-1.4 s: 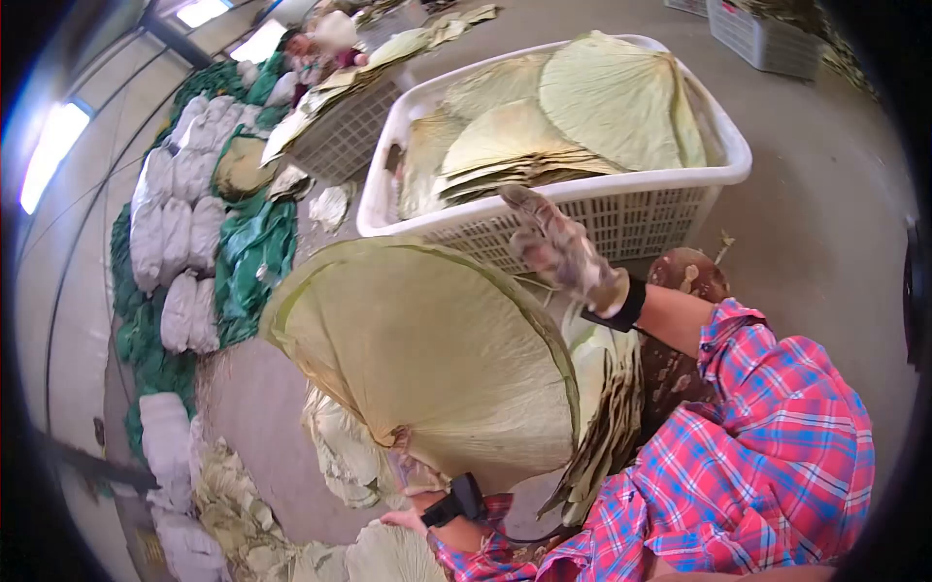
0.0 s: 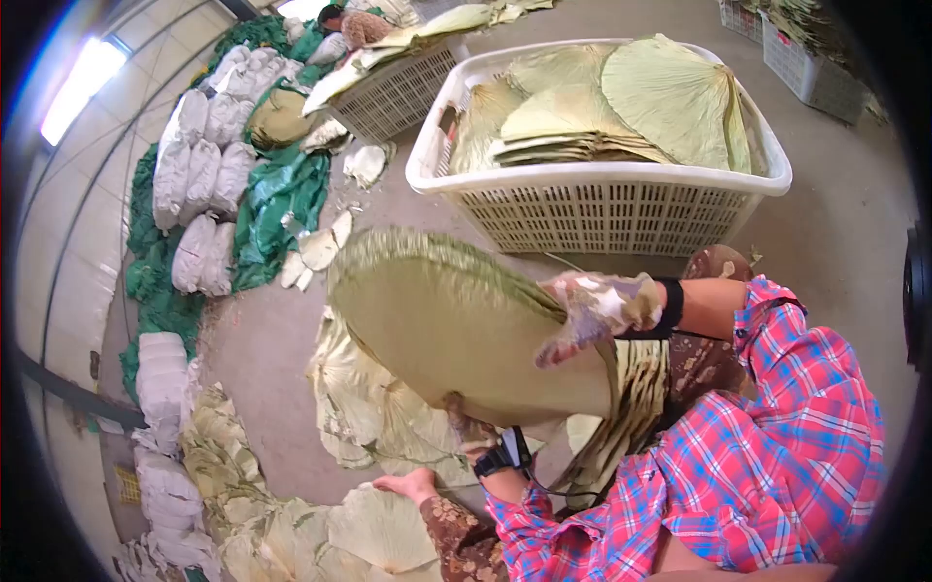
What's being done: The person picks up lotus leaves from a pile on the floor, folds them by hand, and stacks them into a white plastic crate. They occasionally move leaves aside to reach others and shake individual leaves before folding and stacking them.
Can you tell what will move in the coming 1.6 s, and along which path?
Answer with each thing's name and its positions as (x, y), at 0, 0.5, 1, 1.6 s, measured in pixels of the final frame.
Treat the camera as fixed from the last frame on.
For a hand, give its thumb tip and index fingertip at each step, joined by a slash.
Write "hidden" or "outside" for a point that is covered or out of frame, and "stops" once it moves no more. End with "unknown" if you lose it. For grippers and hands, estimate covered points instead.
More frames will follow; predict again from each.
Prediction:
bunch of folded pale green lotus leaves: (459, 327) (488, 331) (464, 274) (428, 135)
left hand: (450, 397)/(461, 377) (444, 384)/(449, 375) (490, 381)/(428, 352) (477, 321)/(334, 271)
right hand: (559, 314)/(525, 312) (557, 269)/(551, 266) (539, 265)/(523, 255) (506, 160)/(493, 150)

